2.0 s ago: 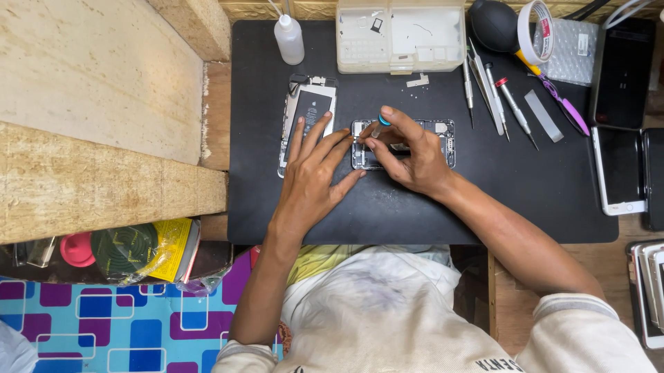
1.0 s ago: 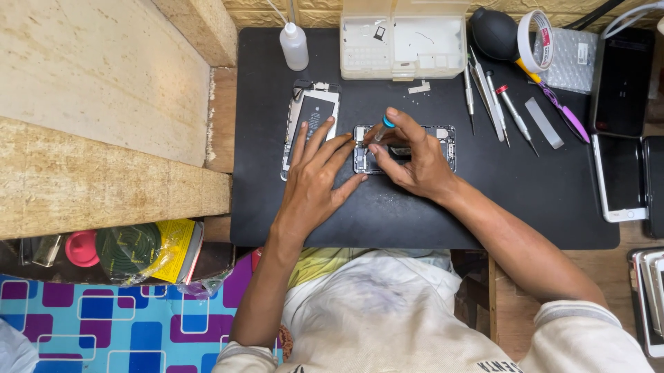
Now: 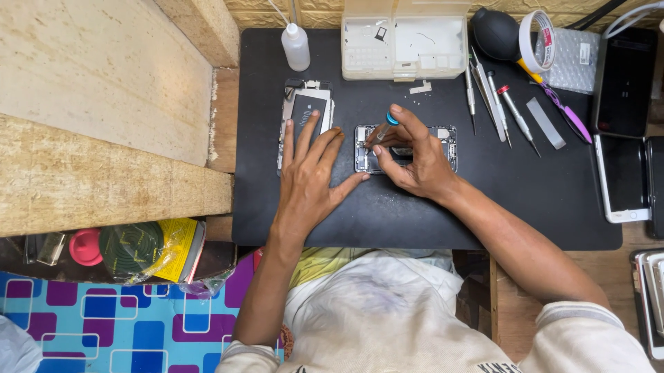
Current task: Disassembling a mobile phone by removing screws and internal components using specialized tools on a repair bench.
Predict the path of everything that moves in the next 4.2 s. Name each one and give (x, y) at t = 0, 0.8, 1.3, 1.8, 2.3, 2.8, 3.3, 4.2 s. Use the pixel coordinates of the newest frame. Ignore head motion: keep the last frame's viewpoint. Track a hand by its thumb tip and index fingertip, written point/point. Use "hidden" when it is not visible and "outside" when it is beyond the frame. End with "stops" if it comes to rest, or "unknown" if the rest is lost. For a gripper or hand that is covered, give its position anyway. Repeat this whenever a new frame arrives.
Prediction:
silver screwdriver with blue cap: (384, 131) (384, 132) (386, 132) (392, 128) (409, 115) (415, 112) (410, 115) (387, 141)
left hand: (372, 175)/(344, 139) (372, 166)/(343, 137) (354, 155)/(345, 134) (358, 112)/(372, 99) (364, 153)/(368, 138) (351, 121)/(350, 120) (348, 98)/(349, 101) (353, 108)/(352, 106)
right hand: (380, 148)/(391, 105) (378, 148)/(395, 106) (382, 148)/(395, 106) (385, 145)/(411, 96) (394, 132)/(441, 81) (397, 129)/(450, 81) (395, 131)/(442, 82) (380, 156)/(398, 116)

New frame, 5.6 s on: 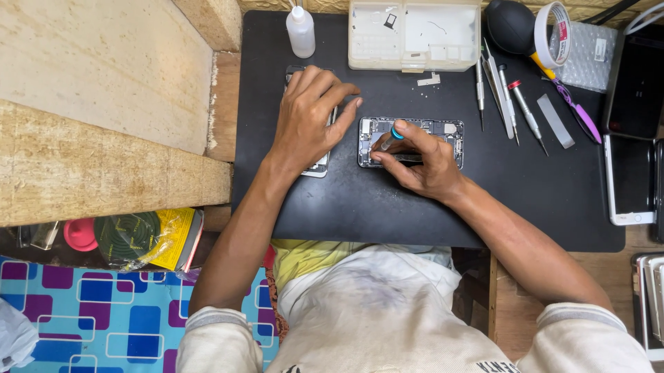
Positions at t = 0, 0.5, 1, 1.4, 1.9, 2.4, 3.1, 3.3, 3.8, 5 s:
silver screwdriver with blue cap: (389, 142) (385, 147) (382, 149) (383, 147) (385, 146) (406, 122) (435, 95) (438, 95) (434, 96) (407, 113)
left hand: (358, 97)/(355, 95) (356, 96)/(354, 94) (356, 96)/(355, 95) (356, 97)/(355, 96) (356, 97)/(355, 96) (351, 101)/(361, 98) (379, 130)/(378, 131) (358, 99)/(355, 98) (349, 91)/(348, 94) (368, 163)/(365, 149)
right hand: (377, 155)/(400, 124) (380, 158)/(394, 132) (373, 159)/(390, 133) (381, 160)/(391, 131) (380, 158)/(397, 130) (386, 143)/(427, 93) (410, 109)/(473, 65) (412, 108)/(475, 64) (408, 111)/(468, 64) (391, 130)/(433, 74)

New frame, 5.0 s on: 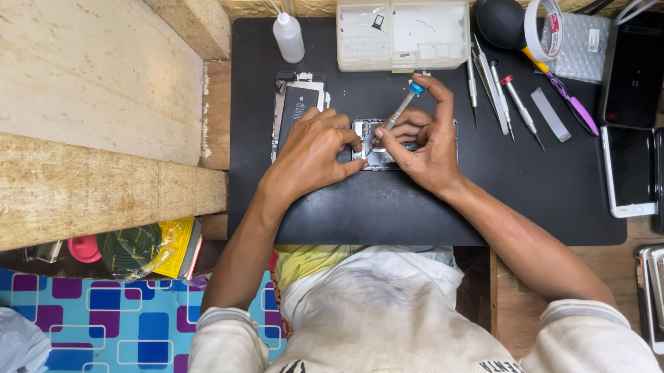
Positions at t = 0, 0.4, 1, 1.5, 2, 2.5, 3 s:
silver screwdriver with blue cap: (397, 114) (395, 113) (397, 114) (394, 114) (398, 112) (413, 102) (414, 104)
left hand: (361, 165)/(357, 151) (360, 164)/(356, 153) (362, 161)/(354, 158) (359, 160)/(351, 161) (367, 163)/(356, 157) (365, 148)/(358, 153) (340, 90)/(328, 100)
right hand: (382, 131)/(421, 74) (383, 133)/(420, 76) (382, 133)/(421, 76) (381, 133)/(417, 77) (382, 130)/(424, 74) (392, 116)/(439, 70) (392, 117)/(441, 70)

